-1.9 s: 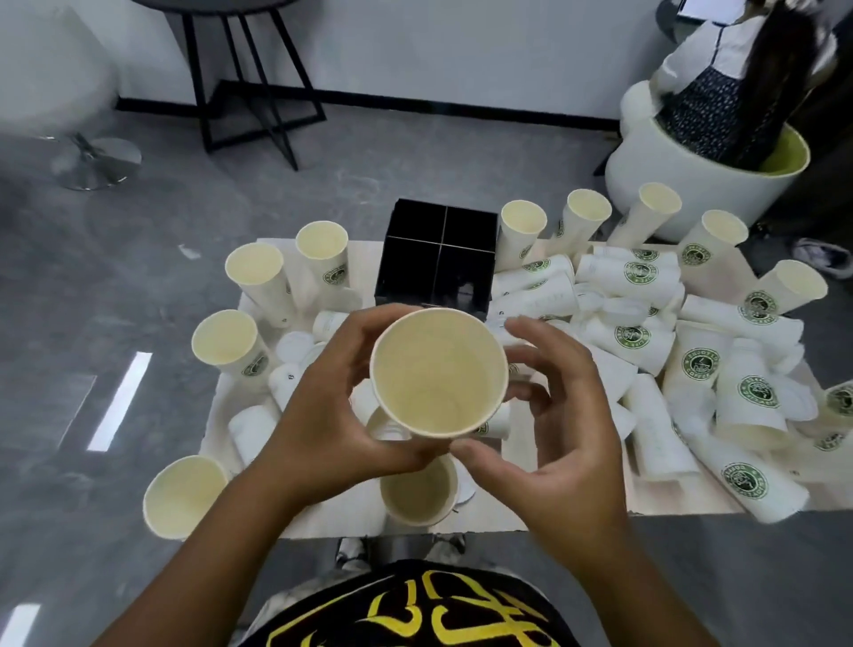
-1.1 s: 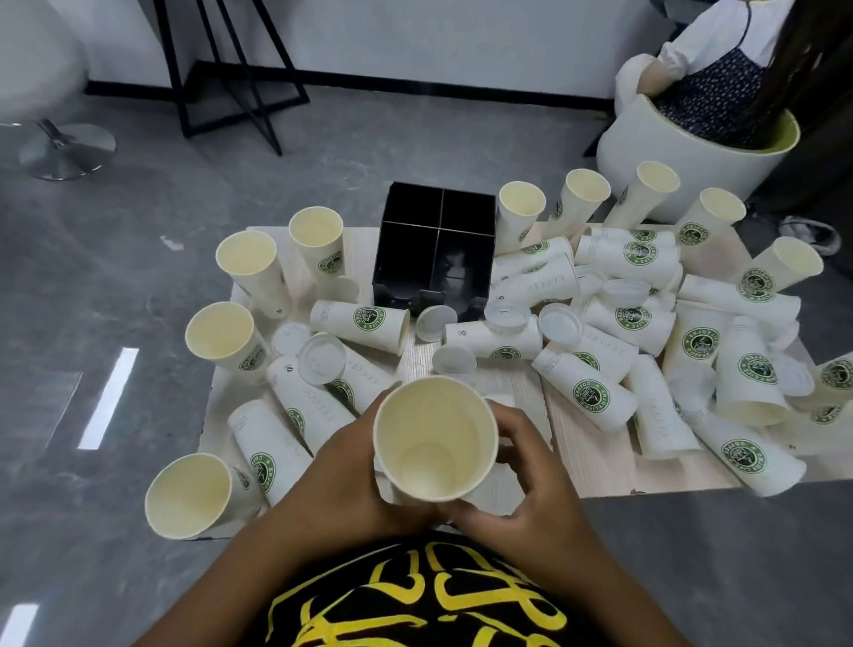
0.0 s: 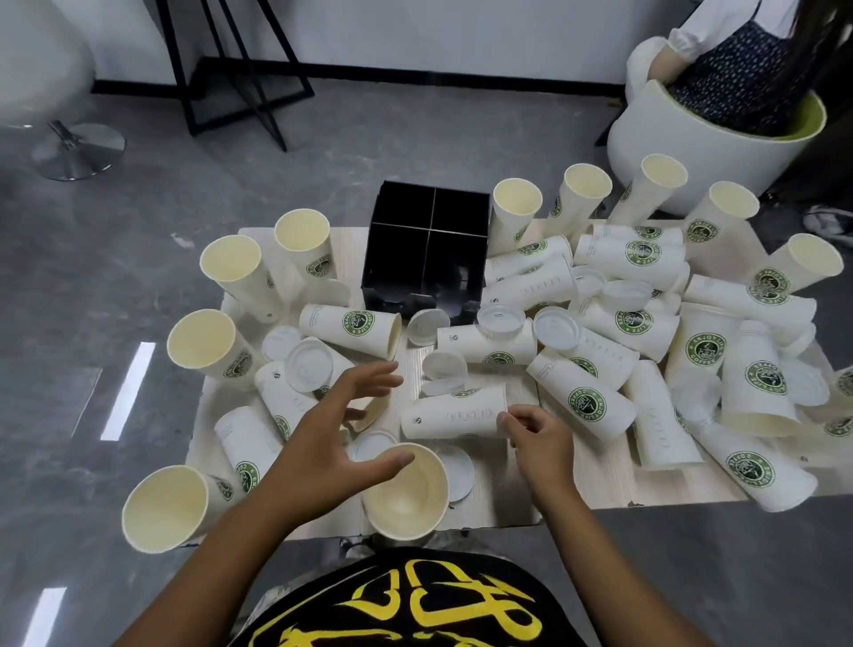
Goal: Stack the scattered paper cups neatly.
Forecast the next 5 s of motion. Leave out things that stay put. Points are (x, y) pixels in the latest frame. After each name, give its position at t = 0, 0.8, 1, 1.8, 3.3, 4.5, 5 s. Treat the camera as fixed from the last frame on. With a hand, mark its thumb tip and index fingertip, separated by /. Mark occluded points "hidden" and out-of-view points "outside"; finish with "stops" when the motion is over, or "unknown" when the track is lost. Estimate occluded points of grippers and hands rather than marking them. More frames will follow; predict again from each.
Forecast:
white paper cup with green logo: (456, 412) (397, 469) (385, 485) (401, 489) (462, 391) stops
white paper cup with green logo: (582, 396) (582, 396) (582, 396) (582, 396) (582, 396) (587, 395) (663, 411)
left hand: (409, 454)/(394, 368) (400, 525)/(385, 407) (391, 534)/(380, 418) (397, 530)/(405, 440) (556, 398)/(559, 312) (614, 453)/(640, 404) (674, 453)/(678, 384)
right hand: (501, 417)/(502, 416) (436, 510)/(434, 505) (420, 534)/(420, 499) (408, 534)/(440, 453) (613, 435)/(640, 393) (712, 458)/(742, 420) (696, 463)/(733, 426)

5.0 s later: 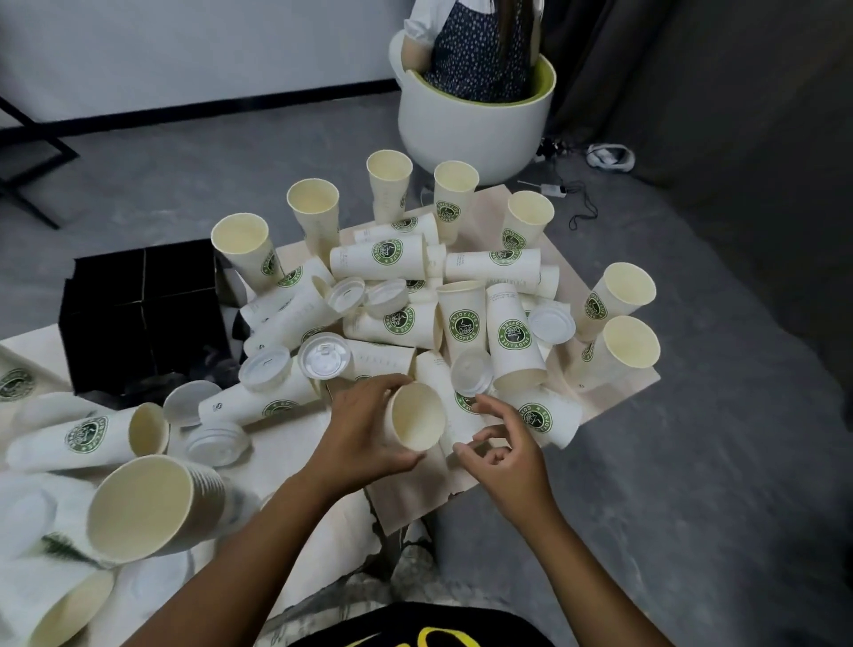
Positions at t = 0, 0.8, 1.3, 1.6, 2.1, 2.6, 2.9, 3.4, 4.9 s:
white paper cup with green logo: (407, 415) (464, 367) (461, 362) (447, 358) (251, 276) outside hidden outside (98, 527)
white paper cup with green logo: (514, 336) (514, 336) (515, 333) (554, 329) (428, 241) (47, 457) (23, 523) (91, 563) hidden
left hand: (423, 454)/(411, 383) (478, 405)/(459, 331) (480, 401)/(452, 327) (472, 400)/(438, 321) (325, 341)/(186, 218) unknown
right hand: (456, 449)/(475, 402) (497, 386)/(561, 364) (491, 375)/(548, 369) (537, 387)/(602, 356) (434, 294)/(462, 169) (68, 519)/(27, 323) (17, 587)/outside (93, 557)/(84, 426) (243, 438)/(263, 375)

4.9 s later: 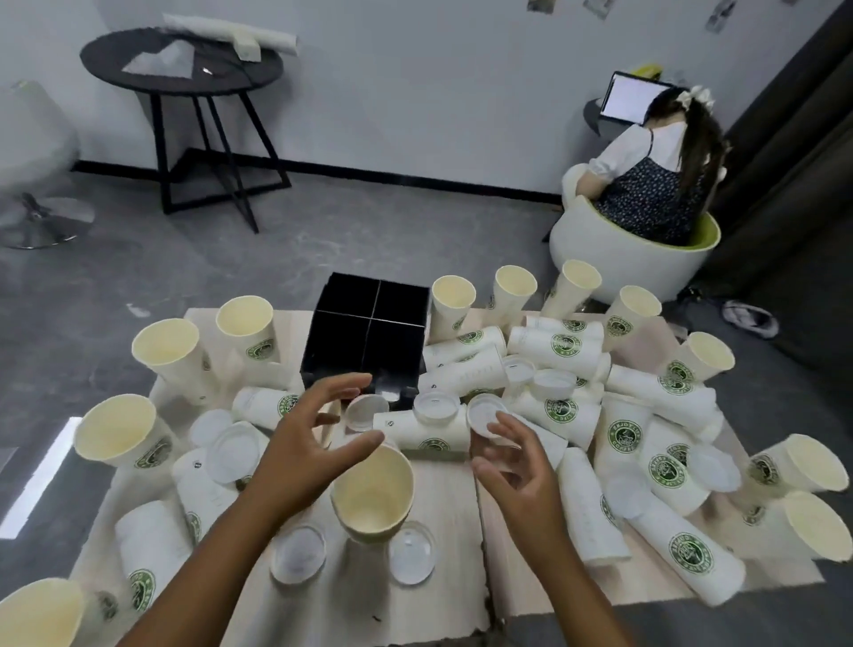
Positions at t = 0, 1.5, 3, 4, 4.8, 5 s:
white paper cup with green logo: (467, 376) (504, 351) (230, 338) (358, 450) (365, 458) (364, 461)
white paper cup with green logo: (554, 350) (563, 344) (379, 483) hidden hidden hidden
left hand: (385, 439)/(371, 381) (520, 372)/(511, 327) (238, 389)/(179, 252) (369, 507)/(341, 394) (353, 495)/(331, 420) (340, 514)/(306, 440)
right hand: (472, 465)/(495, 418) (589, 375)/(598, 334) (356, 542)/(355, 434) (367, 503)/(383, 411) (358, 500)/(376, 414) (378, 504)/(396, 405)

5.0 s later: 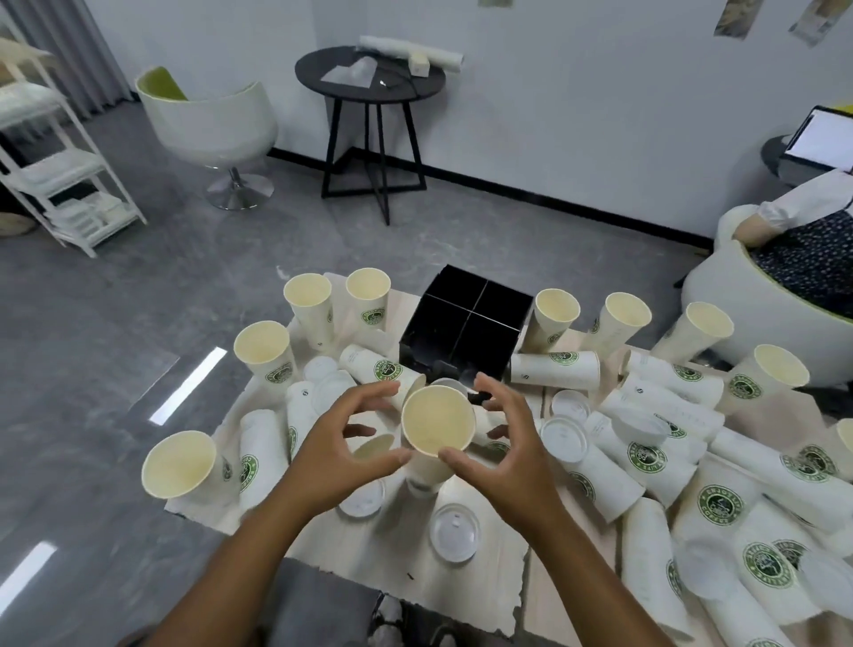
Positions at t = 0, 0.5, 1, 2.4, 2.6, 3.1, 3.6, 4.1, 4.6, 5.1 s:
white paper cup with green logo: (187, 468) (187, 468) (187, 468) (181, 467) (182, 464) (194, 453) (265, 363) (304, 306) (380, 289) (438, 397)
white paper cup with green logo: (263, 456) (263, 456) (263, 456) (261, 476) (256, 479) (267, 476) (372, 376) (441, 390) (429, 417) hidden
left hand: (408, 452)/(396, 385) (291, 531)/(259, 467) (207, 561)/(193, 519) (191, 506)/(154, 439) (193, 504)/(157, 437) (202, 490)/(173, 428) (253, 417)/(249, 325) (302, 363)/(289, 260) (356, 344)/(361, 222) (423, 423)/(431, 317)
right hand: (442, 454)/(478, 377) (335, 516)/(358, 424) (260, 530)/(283, 471) (248, 519)/(297, 462) (240, 522)/(295, 456) (243, 523)/(308, 443) (350, 423)/(435, 332) (410, 419)/(470, 335) (415, 442)/(475, 364) (432, 441)/(495, 354)

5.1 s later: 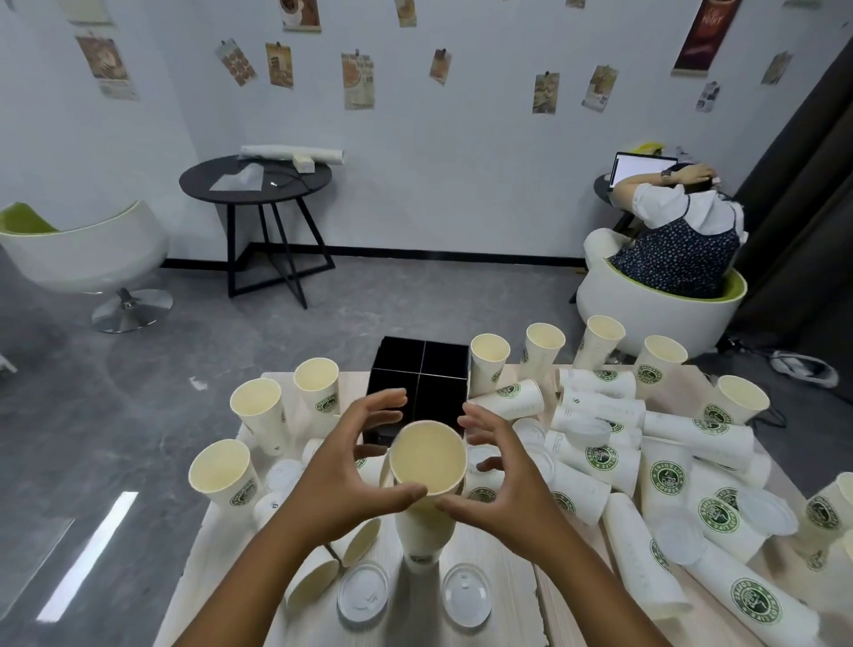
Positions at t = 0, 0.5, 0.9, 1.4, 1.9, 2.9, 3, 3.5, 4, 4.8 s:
white paper cup with green logo: (304, 567) (304, 567) (304, 567) (304, 567) (293, 550) (287, 577) (280, 578) (243, 553) (250, 496) (322, 383)
white paper cup with green logo: (353, 536) (353, 536) (353, 536) (353, 536) (353, 536) (333, 515) (334, 514) (304, 523) (324, 467) (423, 467)
left hand: (426, 488)/(404, 392) (423, 507)/(410, 437) (416, 520)/(384, 445) (316, 600)/(277, 547) (271, 589)/(296, 525) (285, 620)/(311, 549) (279, 623)/(297, 544) (240, 594)/(232, 519) (247, 555)/(231, 465) (318, 439)/(308, 338)
right hand: (434, 503)/(464, 408) (428, 512)/(440, 443) (437, 515)/(458, 429) (403, 564)/(413, 491) (314, 563)/(332, 507) (330, 561)/(376, 514) (326, 561)/(373, 509) (281, 558)/(327, 493) (300, 496)/(362, 412) (381, 489)/(425, 425)

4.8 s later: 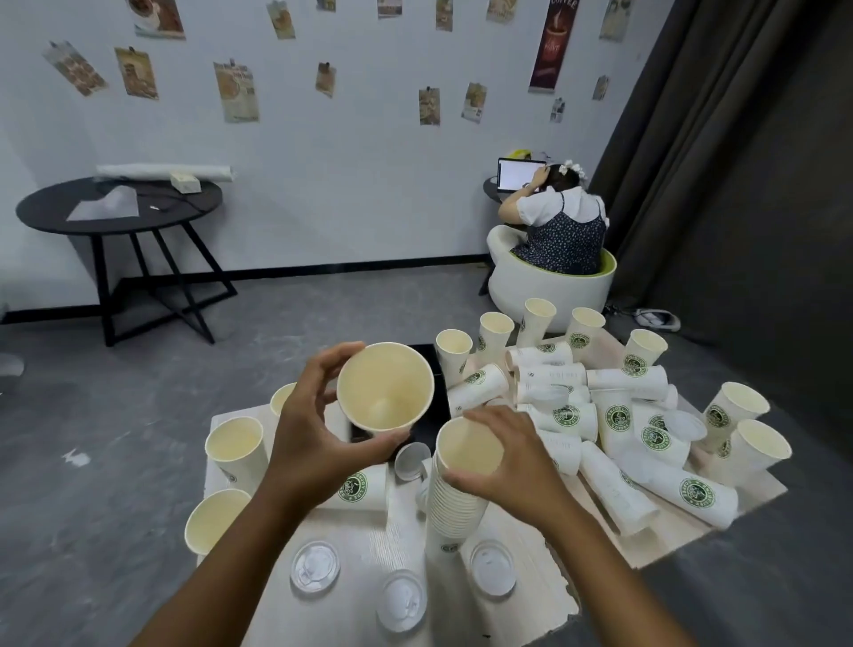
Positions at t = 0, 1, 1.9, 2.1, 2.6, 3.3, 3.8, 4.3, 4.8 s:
white paper cup with green logo: (382, 391) (476, 445) (473, 457) stops
white paper cup with green logo: (557, 452) (557, 452) (557, 452) (557, 452) (557, 452) (563, 452) (560, 456) (598, 418) (533, 359)
white paper cup with green logo: (617, 488) (617, 488) (617, 488) (617, 488) (617, 488) (643, 482) (655, 476) (674, 436) (600, 348)
left hand: (407, 440)/(363, 349) (487, 472)/(460, 396) (519, 459)/(485, 391) (590, 439)/(560, 385) (616, 480)/(603, 441) (587, 478)/(580, 432) (586, 479)/(581, 435) (629, 443)/(598, 390) (600, 393)/(536, 311)
right hand: (443, 480)/(459, 414) (482, 469)/(500, 396) (540, 458)/(543, 407) (588, 459)/(589, 412) (648, 504)/(654, 474) (653, 501)/(680, 472) (649, 490)/(671, 449) (683, 449)/(686, 401) (638, 376)/(618, 302)

